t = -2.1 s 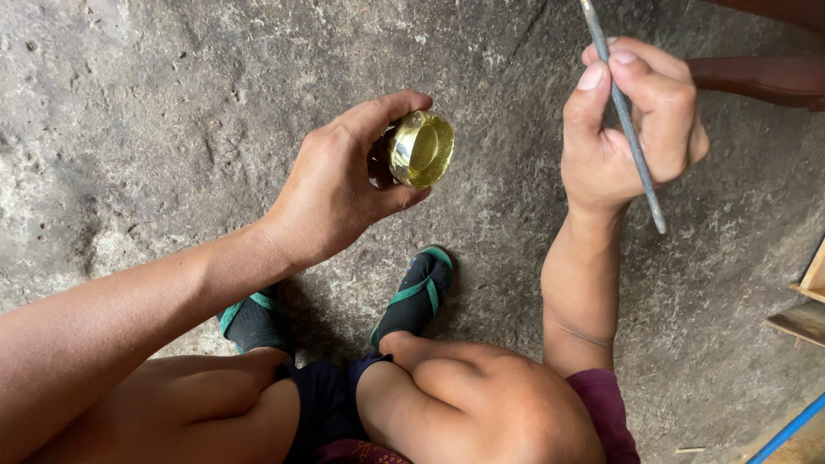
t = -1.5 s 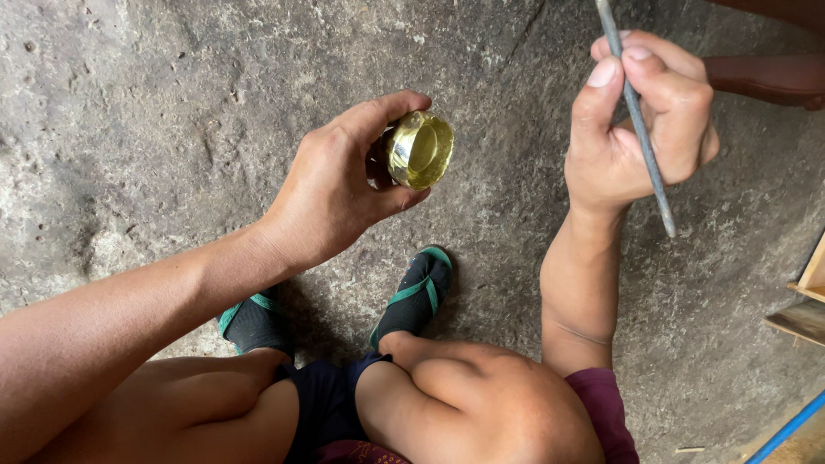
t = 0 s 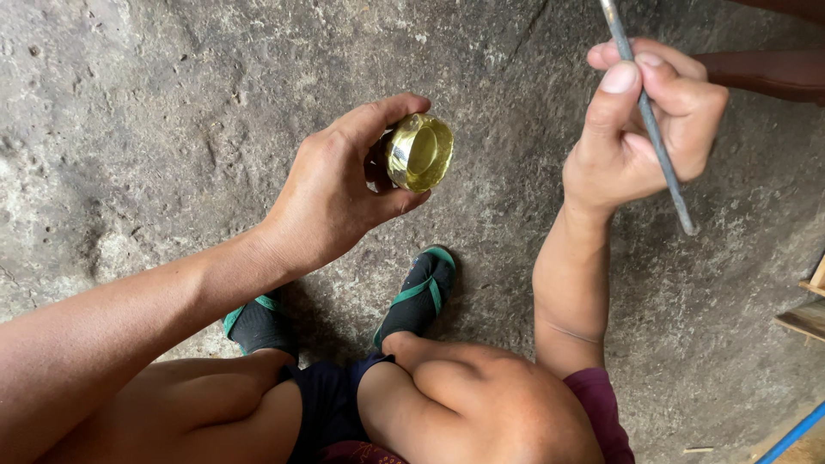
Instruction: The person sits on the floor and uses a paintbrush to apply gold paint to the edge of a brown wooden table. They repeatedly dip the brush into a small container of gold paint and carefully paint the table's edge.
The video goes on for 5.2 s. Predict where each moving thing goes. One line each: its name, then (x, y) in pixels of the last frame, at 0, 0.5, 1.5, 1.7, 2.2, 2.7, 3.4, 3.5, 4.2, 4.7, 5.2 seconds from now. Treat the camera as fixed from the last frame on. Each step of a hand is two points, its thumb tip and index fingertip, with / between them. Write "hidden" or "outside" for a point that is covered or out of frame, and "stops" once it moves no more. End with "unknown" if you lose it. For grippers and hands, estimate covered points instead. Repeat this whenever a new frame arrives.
thin gray paintbrush: (638, 90) (635, 83) (623, 98) (629, 83) (627, 83) (634, 91) (638, 83) (645, 71) (635, 75) (619, 82) (618, 83)
right hand: (628, 67)/(642, 77) (625, 53)/(637, 65) (618, 68)/(630, 83) (623, 51)/(630, 72) (625, 48)/(628, 72) (626, 66)/(639, 76) (628, 51)/(646, 60) (633, 52)/(649, 60) (618, 43)/(633, 47) (612, 35)/(625, 65) (611, 29)/(620, 61)

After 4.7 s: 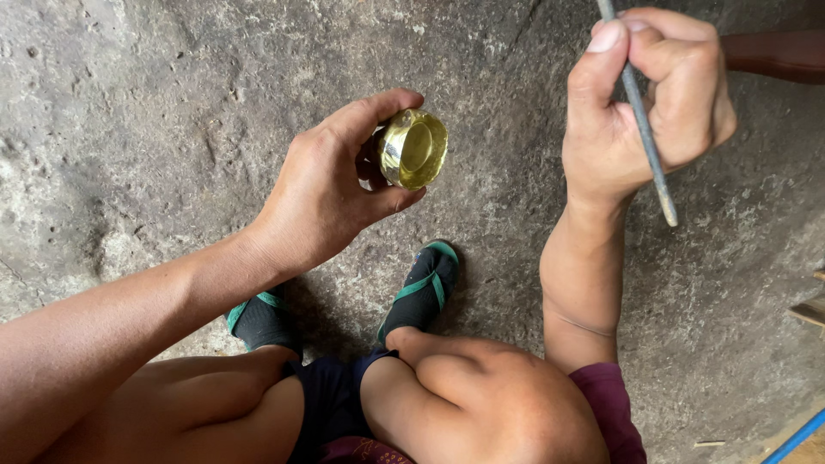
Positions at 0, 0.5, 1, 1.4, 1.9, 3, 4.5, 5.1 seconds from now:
thin gray paintbrush: (624, 67) (622, 68) (622, 84) (642, 75) (555, 238) (572, 154) (608, 77) (629, 70)
right hand: (616, 17)/(630, 49) (614, 10)/(624, 45) (618, 23)/(629, 53) (626, 30)/(650, 43) (510, 205)/(534, 203) (568, 140)/(565, 159) (594, 59)/(617, 60) (610, 40)/(628, 44)

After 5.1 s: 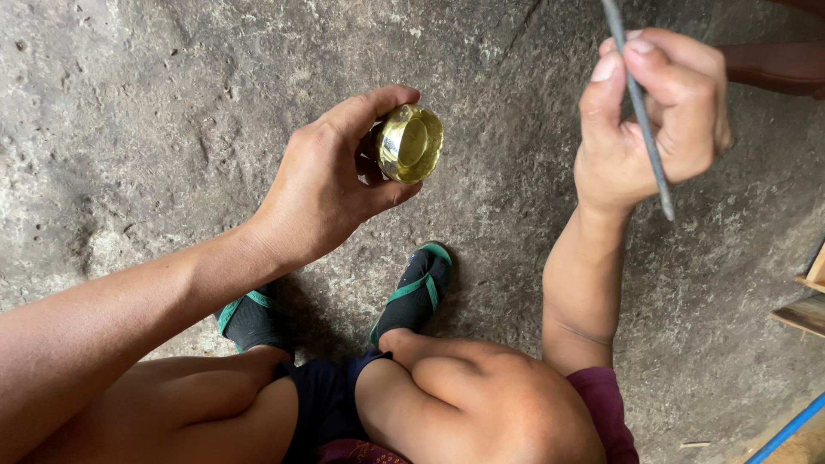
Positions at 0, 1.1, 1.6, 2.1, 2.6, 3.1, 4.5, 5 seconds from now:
thin gray paintbrush: (629, 75) (567, 88) (572, 83) (567, 85) (584, 85) (586, 91) (626, 102) (536, 222)
right hand: (612, 46)/(629, 51) (568, 76)/(567, 84) (568, 68)/(568, 77) (563, 65)/(565, 74) (578, 67)/(595, 69) (579, 64)/(597, 69) (618, 84)/(636, 87) (506, 200)/(523, 191)

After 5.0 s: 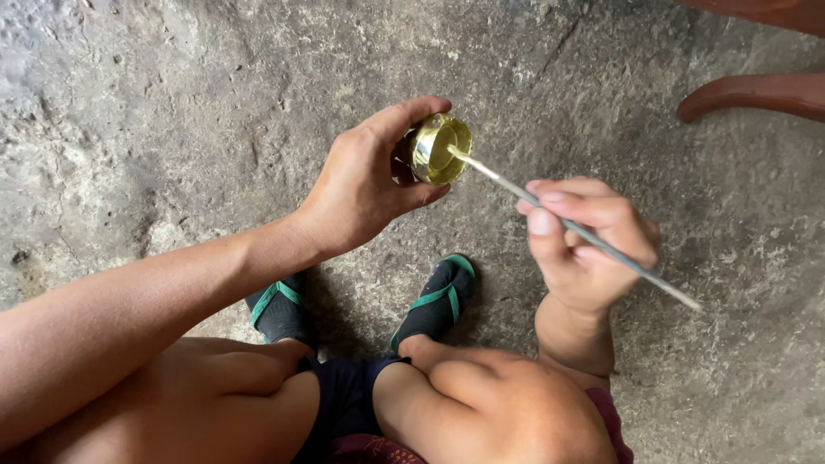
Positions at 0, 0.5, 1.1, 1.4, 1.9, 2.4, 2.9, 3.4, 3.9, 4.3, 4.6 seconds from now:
thin gray paintbrush: (570, 226) (551, 220) (600, 174) (661, 136) (652, 104) (652, 102) (648, 110) (623, 98) (622, 100) (642, 101) (638, 102)
right hand: (541, 204)/(558, 195) (509, 191)/(531, 188) (600, 165)/(599, 174) (654, 139)/(678, 137) (639, 88)/(662, 84) (642, 86)/(665, 82) (635, 93)/(657, 90) (618, 82)/(631, 83) (618, 84)/(635, 84) (634, 85)/(653, 87) (630, 94)/(650, 93)

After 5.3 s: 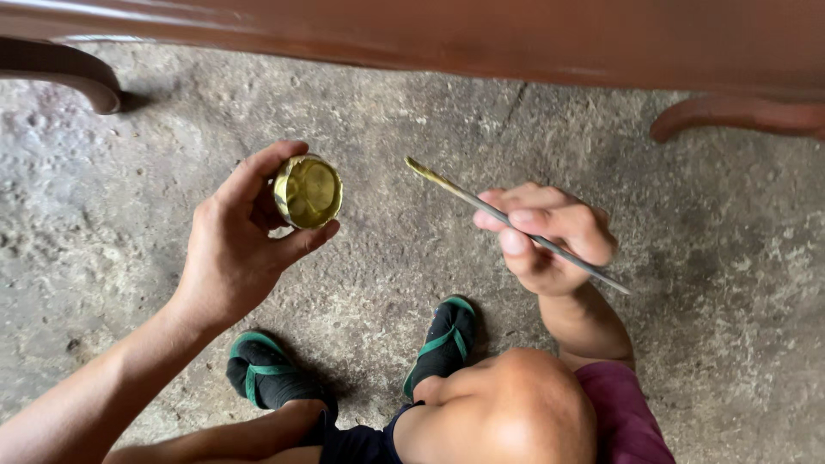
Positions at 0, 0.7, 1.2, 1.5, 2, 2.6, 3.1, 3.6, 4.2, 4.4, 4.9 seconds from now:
small container of gold paint: (307, 193) (578, 167) (572, 182) (565, 193) (563, 197) (557, 181) (542, 155) (537, 144) (523, 145) stops
thin gray paintbrush: (513, 223) outside (620, 291) (608, 286) (607, 286) (611, 276) (621, 261) (628, 223) (617, 210) (618, 210) (615, 219)
left hand: (330, 229)/(301, 145) (592, 199)/(582, 125) (561, 208)/(597, 153) (557, 219)/(595, 162) (551, 218)/(588, 170) (557, 209)/(576, 146) (554, 189)/(550, 119) (548, 180)/(542, 115) (537, 179)/(526, 113) stops
right hand: (509, 233)/(524, 218) outside (611, 272)/(631, 275) (598, 270)/(617, 269) (597, 265)/(616, 266) (600, 266)/(613, 266) (622, 266)/(628, 260) (630, 222)/(626, 225) (617, 203)/(618, 206) (618, 205)/(618, 206) (617, 211)/(616, 214)

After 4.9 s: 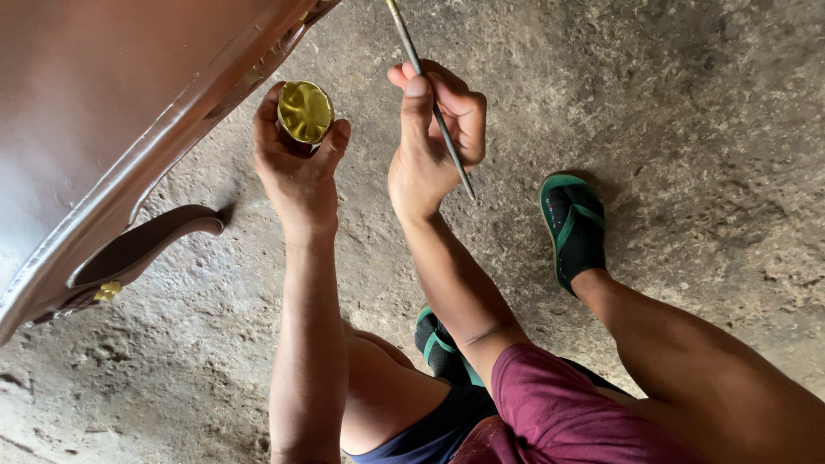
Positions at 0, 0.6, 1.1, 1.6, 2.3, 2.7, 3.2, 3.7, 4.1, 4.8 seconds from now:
thin gray paintbrush: (427, 90) (407, 93) (413, 102) (396, 109) (408, 101) (405, 101) (391, 108) (400, 113) stops
right hand: (416, 84)/(424, 84) (401, 93)/(407, 95) (400, 101)/(406, 101) (393, 105)/(397, 110) (396, 99)/(402, 98) (391, 99)/(394, 95) (382, 103)/(388, 98) (385, 108)/(393, 104) stops

